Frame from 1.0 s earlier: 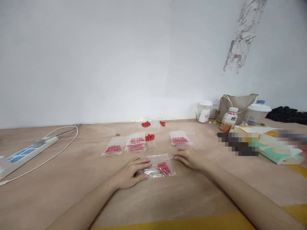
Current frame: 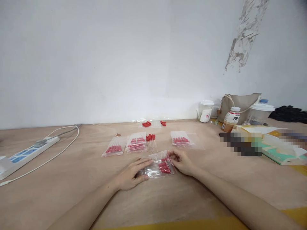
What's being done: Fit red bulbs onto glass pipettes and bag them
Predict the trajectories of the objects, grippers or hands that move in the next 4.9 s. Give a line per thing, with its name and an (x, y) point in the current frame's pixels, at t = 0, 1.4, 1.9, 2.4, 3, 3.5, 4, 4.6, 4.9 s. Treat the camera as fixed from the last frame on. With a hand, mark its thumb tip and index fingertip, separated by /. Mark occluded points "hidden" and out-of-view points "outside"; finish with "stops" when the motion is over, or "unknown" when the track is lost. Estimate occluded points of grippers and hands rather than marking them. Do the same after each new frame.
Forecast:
clear zip bag of red-bulb pipettes: (159, 165) (159, 165) (160, 165) (159, 165) (160, 165) (170, 147) (181, 137) stops
clear zip bag with red seal line: hidden hidden hidden hidden hidden hidden (196, 140) (182, 128) (154, 166)
glass pipette with red bulb: hidden (184, 145) (168, 155) (161, 160) hidden hidden hidden hidden hidden
right hand: (169, 159)/(167, 158) (183, 144)/(190, 135) (174, 152)/(175, 152) (168, 157)/(169, 156) (169, 150)/(168, 150) (181, 141)/(184, 144) (194, 137)/(197, 140) (183, 131)/(182, 130) (165, 161)/(160, 167)

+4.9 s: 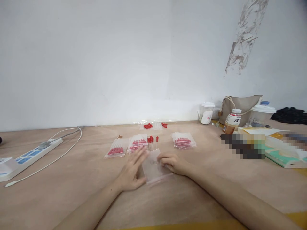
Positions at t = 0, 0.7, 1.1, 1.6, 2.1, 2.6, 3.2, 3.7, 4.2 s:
glass pipette with red bulb: (157, 142) (167, 147) (172, 149) (178, 152) (178, 152) (172, 155) (165, 163) (164, 164) (161, 168)
left hand: (150, 177)/(150, 152) (148, 178)/(155, 170) (154, 178)/(155, 163) (151, 176)/(155, 164) (151, 175)/(155, 163) (152, 173)/(155, 160) (153, 174)/(156, 160) (151, 174)/(154, 161) (149, 175)/(153, 161)

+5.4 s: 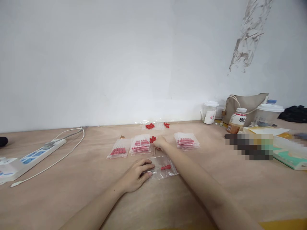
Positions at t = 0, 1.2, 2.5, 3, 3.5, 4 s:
glass pipette with red bulb: hidden (172, 147) (167, 149) (183, 150) (177, 156) (168, 159)
left hand: (151, 173)/(157, 167) (152, 173)/(156, 161) (151, 173)/(157, 166) (151, 173)/(157, 166) (151, 172)/(156, 166) (151, 173)/(156, 161)

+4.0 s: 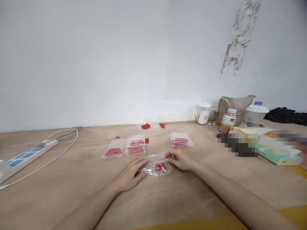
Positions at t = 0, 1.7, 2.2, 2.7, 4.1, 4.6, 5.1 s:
glass pipette with red bulb: (148, 144) (148, 143) (181, 148) (165, 156) hidden hidden hidden
glass pipette with red bulb: (146, 144) (146, 144) (146, 144) (146, 144) hidden (180, 146) (167, 156)
left hand: (146, 172)/(151, 160) (146, 173)/(151, 167) (147, 172)/(151, 164) (147, 172)/(151, 160) (146, 174)/(152, 164) stops
right hand: (168, 159)/(166, 160) (147, 146)/(146, 138) (178, 145)/(184, 137) (169, 154)/(169, 154) unknown

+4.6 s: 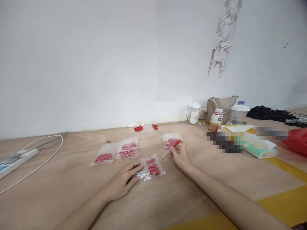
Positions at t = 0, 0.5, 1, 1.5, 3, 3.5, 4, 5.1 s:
clear zip bag with red seal line: (150, 168) (151, 168) (150, 167) (159, 174) (151, 150) stops
glass pipette with red bulb: (172, 148) (159, 160) hidden hidden hidden hidden hidden hidden
left hand: (138, 177)/(145, 166) (138, 177)/(145, 166) (139, 177)/(144, 164) (146, 174)/(154, 165) (144, 160)/(143, 162) (145, 159)/(147, 159) (148, 159)/(151, 157) (143, 157)/(143, 159)
right hand: (171, 146)/(177, 141) (163, 156)/(164, 154) (160, 161)/(157, 154) (166, 163)/(165, 161) (163, 155)/(164, 158) (161, 156)/(161, 156) (156, 158)/(157, 159) (164, 155)/(160, 156)

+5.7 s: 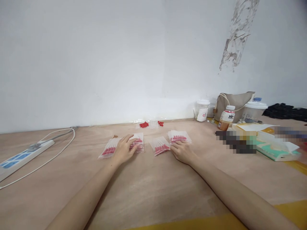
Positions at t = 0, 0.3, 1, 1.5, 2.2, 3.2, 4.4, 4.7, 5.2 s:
clear zip bag with red seal line: (160, 146) (162, 141) stops
clear zip bag of red-bulb pipettes: (137, 141) (136, 140) (146, 136) (141, 142) (147, 142) (146, 142) (148, 144) (147, 143) (152, 141)
left hand: (137, 145)/(138, 140) (134, 146)/(139, 140) (148, 138)/(152, 136) (142, 147)/(146, 145) (141, 150)/(145, 147) (148, 152)/(151, 152) (140, 151)/(141, 147) (129, 151)/(131, 144) (130, 143)/(133, 140)
right hand: (173, 148)/(173, 150) (172, 147)/(172, 148) (171, 148)/(171, 149) (170, 149)/(170, 149) (158, 147)/(156, 148) (152, 151)/(152, 152) (160, 147)/(158, 149) (156, 149)/(152, 146) (163, 142)/(156, 140)

